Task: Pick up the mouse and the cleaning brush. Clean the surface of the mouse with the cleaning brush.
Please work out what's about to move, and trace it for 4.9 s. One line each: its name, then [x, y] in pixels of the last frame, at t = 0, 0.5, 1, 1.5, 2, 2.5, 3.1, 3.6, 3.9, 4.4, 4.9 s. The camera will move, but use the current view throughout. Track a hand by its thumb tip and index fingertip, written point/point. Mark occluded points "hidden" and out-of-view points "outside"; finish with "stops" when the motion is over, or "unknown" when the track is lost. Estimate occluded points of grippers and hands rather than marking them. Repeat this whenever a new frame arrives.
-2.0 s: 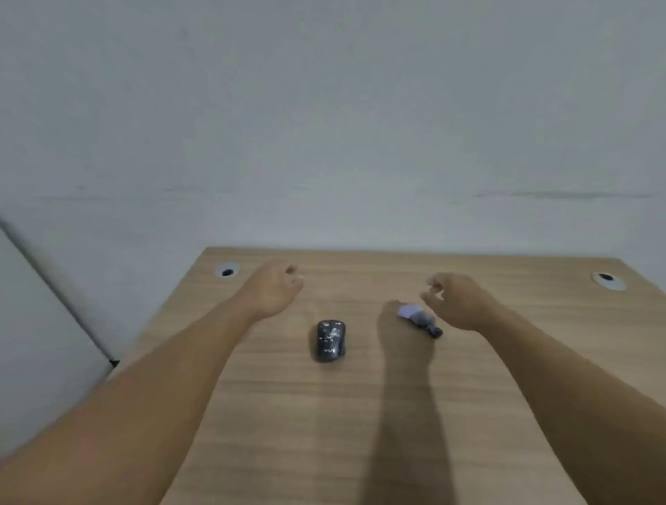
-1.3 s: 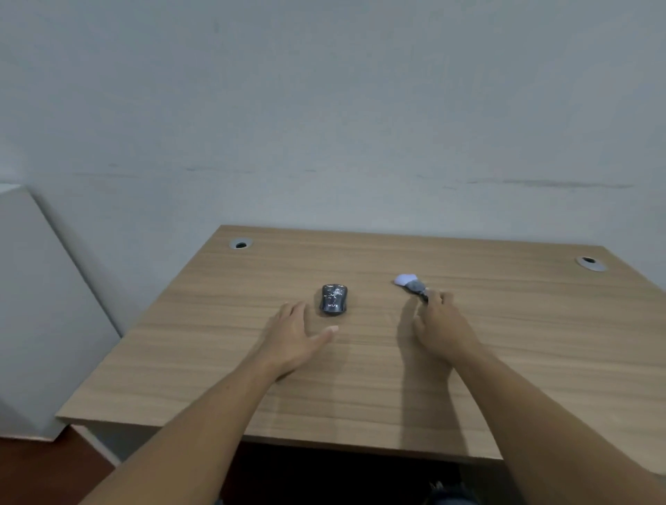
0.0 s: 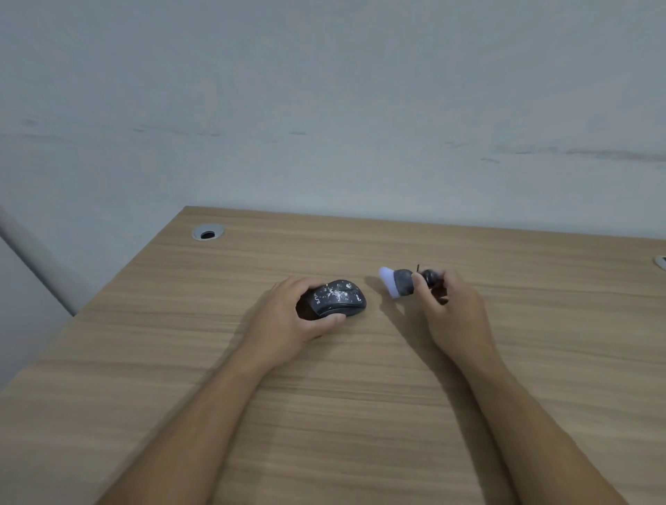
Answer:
black cleaning brush with lavender bristles: [407, 281] [388, 285] [374, 295] [372, 295] [379, 289] [387, 288] [382, 280] [380, 283] [368, 294] [362, 291] [353, 291]
left hand: [344, 318]/[329, 288] [343, 319]/[334, 288] [334, 311]/[330, 284] [338, 316]/[332, 284] [341, 318]/[336, 283] [342, 317]/[336, 281] [345, 311]/[338, 286] [341, 310]/[336, 286] [339, 311]/[333, 282] [339, 314]/[336, 277] [341, 317]/[338, 277]
right hand: [419, 279]/[420, 281] [401, 277]/[401, 283] [387, 286]/[391, 294] [387, 285]/[390, 294] [392, 277]/[394, 285] [401, 276]/[402, 284] [397, 271]/[397, 281] [397, 275]/[395, 281] [380, 287]/[380, 288] [377, 283]/[377, 284] [370, 279]/[368, 285]

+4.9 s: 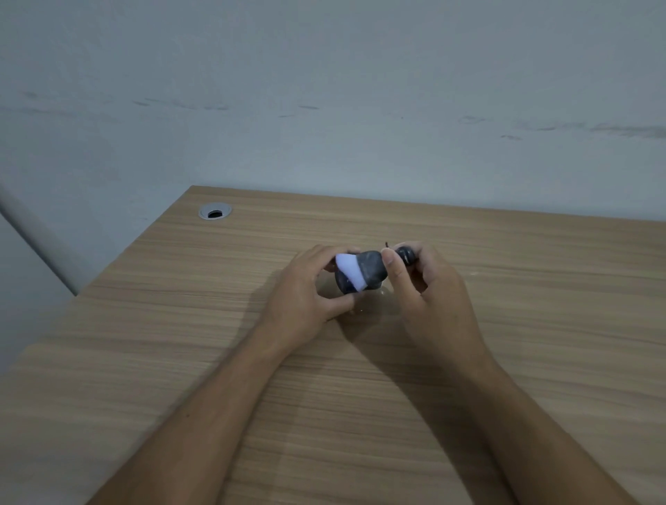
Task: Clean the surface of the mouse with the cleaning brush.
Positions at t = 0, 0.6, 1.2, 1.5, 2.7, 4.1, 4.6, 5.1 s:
black computer mouse: [346, 279] [348, 261] [345, 259] [353, 269] [348, 261] [345, 269] [352, 265] [353, 266]
black cleaning brush with lavender bristles: [373, 267] [366, 273] [363, 272] [397, 264] [403, 266] [384, 262] [399, 254] [402, 250]
left hand: [357, 296]/[355, 255] [359, 300]/[357, 254] [359, 297]/[353, 260] [360, 289]/[351, 252] [354, 281]/[342, 245] [347, 294]/[347, 250] [354, 288]/[345, 249] [354, 288]/[348, 250]
right hand: [390, 255]/[388, 261] [383, 263]/[383, 266] [381, 262]/[380, 266] [413, 254]/[411, 258] [418, 256]/[414, 260] [404, 252]/[398, 255] [420, 249]/[416, 250] [421, 250]/[419, 249]

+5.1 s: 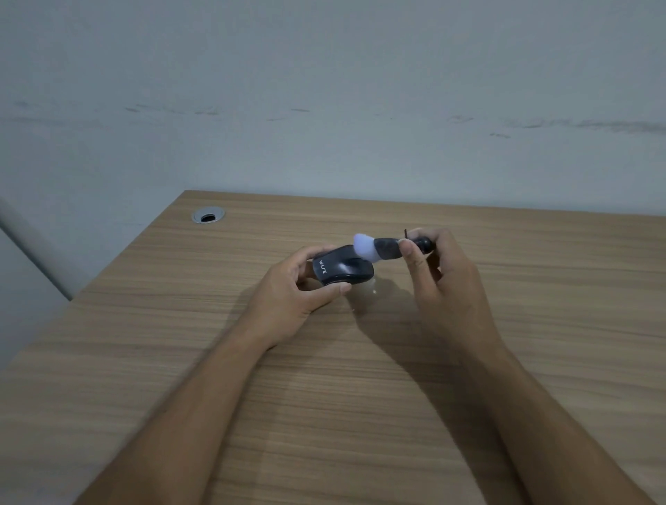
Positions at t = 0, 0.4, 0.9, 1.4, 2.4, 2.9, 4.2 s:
black computer mouse: [342, 266] [342, 263] [343, 274] [339, 279] [351, 281] [355, 283] [339, 248]
black cleaning brush with lavender bristles: [389, 248] [398, 262] [360, 256] [352, 263] [380, 262] [393, 261] [393, 245]
left hand: [344, 287]/[337, 250] [347, 283]/[338, 248] [341, 292]/[340, 243] [326, 293]/[339, 248] [346, 303]/[347, 251] [349, 302]/[359, 254] [336, 255]/[339, 250]
right hand: [408, 248]/[407, 247] [412, 253]/[414, 255] [375, 253]/[381, 246] [367, 261]/[370, 253] [397, 245]/[393, 251] [407, 241]/[403, 249] [412, 237]/[407, 244]

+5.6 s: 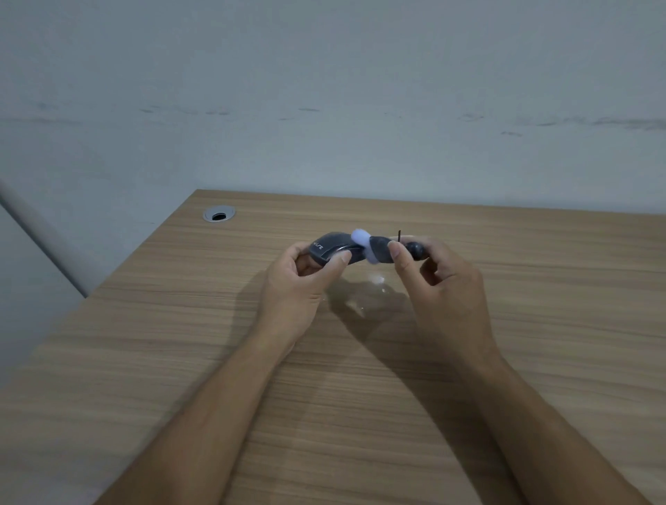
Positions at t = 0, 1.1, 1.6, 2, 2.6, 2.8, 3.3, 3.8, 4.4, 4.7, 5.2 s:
black computer mouse: [335, 248] [347, 250] [354, 270] [352, 260] [360, 253] [347, 251] [351, 245] [338, 230] [351, 246] [360, 262] [338, 252]
black cleaning brush with lavender bristles: [383, 249] [371, 259] [376, 253] [376, 259] [404, 242] [376, 248] [400, 234] [348, 268] [421, 229] [409, 236] [386, 258]
left hand: [344, 257]/[332, 250] [344, 285]/[340, 234] [345, 292]/[350, 247] [347, 287]/[353, 232] [365, 281]/[352, 232] [356, 273]/[341, 237] [336, 243]/[350, 256] [325, 235]/[346, 249] [356, 266]/[347, 250] [360, 283]/[354, 254] [342, 274]/[334, 242]
right hand: [401, 250]/[396, 249] [388, 259]/[389, 249] [392, 258]/[391, 251] [394, 255]/[395, 251] [423, 240]/[415, 245] [397, 249]/[393, 246] [420, 234]/[414, 235] [367, 270]/[367, 263] [446, 229]/[438, 233] [432, 236]/[429, 236] [409, 254]/[406, 251]

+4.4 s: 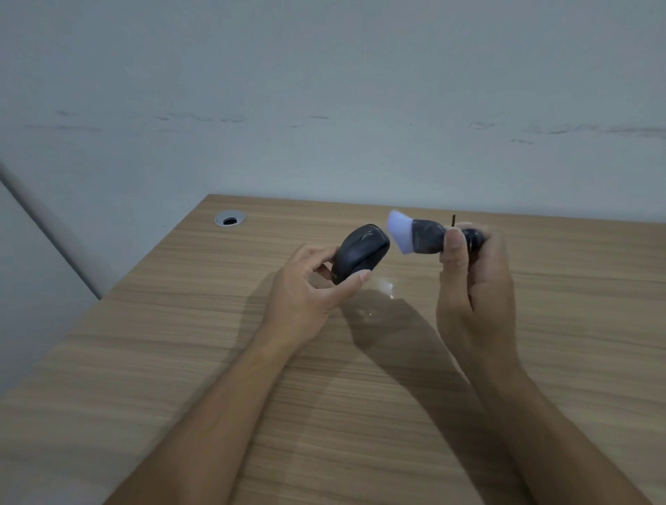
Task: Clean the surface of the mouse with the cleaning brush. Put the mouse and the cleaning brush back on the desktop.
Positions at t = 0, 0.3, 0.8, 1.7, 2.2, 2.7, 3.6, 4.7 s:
black computer mouse: [360, 252] [368, 269] [347, 258] [359, 272] [358, 271] [345, 262] [341, 265] [335, 279]
black cleaning brush with lavender bristles: [430, 236] [418, 244] [394, 265] [409, 252] [416, 259] [396, 260] [392, 276] [370, 277]
left hand: [365, 272]/[356, 256] [368, 289]/[362, 260] [350, 280]/[343, 248] [354, 293]/[353, 251] [353, 292]/[352, 251] [348, 282]/[340, 242] [346, 282]/[332, 252] [290, 244]/[299, 277]
right hand: [456, 238]/[447, 241] [441, 244]/[438, 244] [418, 262]/[414, 259] [424, 257]/[424, 249] [429, 258]/[429, 255] [414, 262]/[413, 258] [407, 270]/[406, 271] [398, 272]/[405, 257]

